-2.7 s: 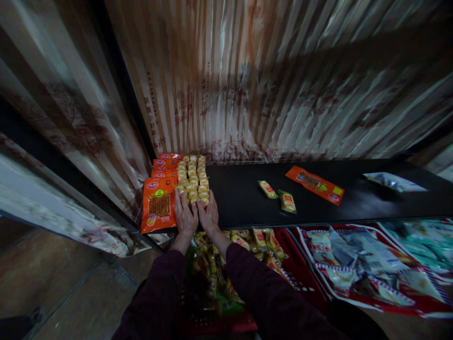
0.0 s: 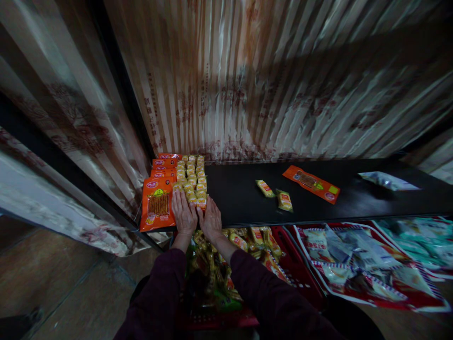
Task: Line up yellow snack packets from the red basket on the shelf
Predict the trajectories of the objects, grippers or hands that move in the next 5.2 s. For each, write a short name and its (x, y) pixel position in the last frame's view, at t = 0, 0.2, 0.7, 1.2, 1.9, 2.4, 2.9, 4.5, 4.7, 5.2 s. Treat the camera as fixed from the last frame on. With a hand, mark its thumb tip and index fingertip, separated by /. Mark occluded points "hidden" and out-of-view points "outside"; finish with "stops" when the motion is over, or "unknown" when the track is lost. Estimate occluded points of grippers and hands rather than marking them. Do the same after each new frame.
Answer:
left hand: (191, 204)/(183, 191) (191, 204)/(183, 192) (190, 204)/(183, 192) (177, 172)/(175, 170) (179, 165)/(175, 163) (179, 164)/(179, 164) unknown
right hand: (200, 208)/(208, 197) (200, 209)/(209, 197) (206, 205)/(212, 194) (214, 174)/(213, 172) (209, 171)/(207, 168) (206, 171)/(204, 168) (212, 172)/(209, 170) (230, 253)/(226, 251) (229, 253)/(226, 254) (226, 256)/(222, 253)

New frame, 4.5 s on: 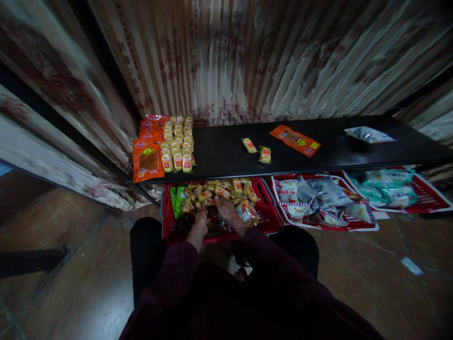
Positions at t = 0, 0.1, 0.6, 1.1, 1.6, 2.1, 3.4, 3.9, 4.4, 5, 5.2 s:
yellow snack packet: hidden hidden hidden (201, 203) (206, 199) (207, 198) (210, 199) (210, 199) (210, 200) (212, 196) (212, 194)
left hand: (207, 212)/(206, 208) (207, 212)/(207, 208) (208, 208)/(207, 207) (207, 207)/(203, 203) (210, 204)/(208, 198) (209, 203)/(208, 195) (210, 198)/(208, 197) unknown
right hand: (213, 197)/(211, 198) (213, 198)/(211, 200) (211, 201)/(208, 201) (210, 206)/(204, 202) (213, 204)/(207, 198) (215, 203)/(210, 196) (216, 203)/(211, 191) (218, 201)/(212, 192) (218, 203)/(211, 194) (214, 201)/(212, 194) (214, 202)/(212, 195)

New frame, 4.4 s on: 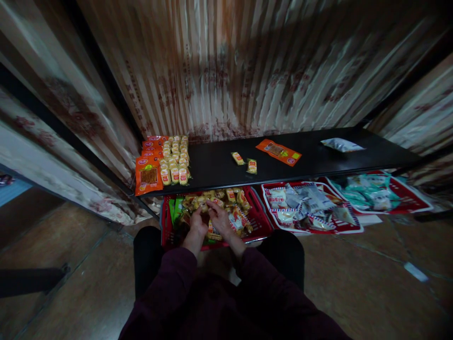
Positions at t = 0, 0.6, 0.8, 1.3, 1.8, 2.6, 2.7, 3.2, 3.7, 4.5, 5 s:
yellow snack packet: (204, 209) (205, 205) (206, 203) (207, 201) (207, 198) (206, 188) (205, 185) (204, 170) (201, 158) (199, 152) (197, 147)
right hand: (210, 211)/(204, 203) (207, 209)/(205, 203) (207, 210)/(206, 204) (209, 208)/(207, 204) (211, 203)/(208, 199) (211, 195)/(208, 189) (210, 192)/(208, 187) (208, 176)/(205, 173) (205, 163)/(203, 161) (202, 158)/(201, 155) (201, 154)/(200, 151)

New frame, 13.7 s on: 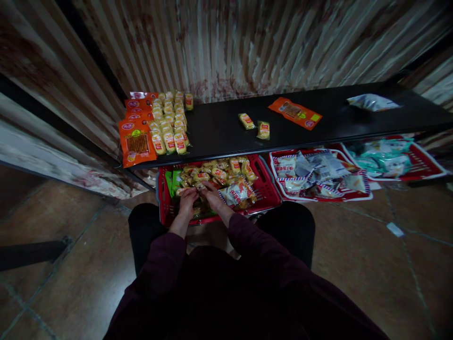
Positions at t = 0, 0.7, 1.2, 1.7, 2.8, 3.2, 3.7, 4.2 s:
yellow snack packet: (200, 187) (201, 183) (205, 181) (208, 185) (207, 195) (209, 196) (210, 194) (206, 189)
left hand: (196, 192)/(195, 190) (196, 188)/(195, 183) (197, 182)/(195, 178) (200, 184)/(199, 179) (198, 186)/(199, 182) (201, 191)/(204, 187) (203, 197)/(204, 193) (202, 198)/(202, 194)
right hand: (199, 189)/(199, 184) (204, 187)/(203, 178) (208, 186)/(205, 174) (210, 183)/(207, 177) (209, 189)/(206, 186) (208, 186)/(206, 187) (211, 181)/(210, 185) (213, 184)/(213, 185)

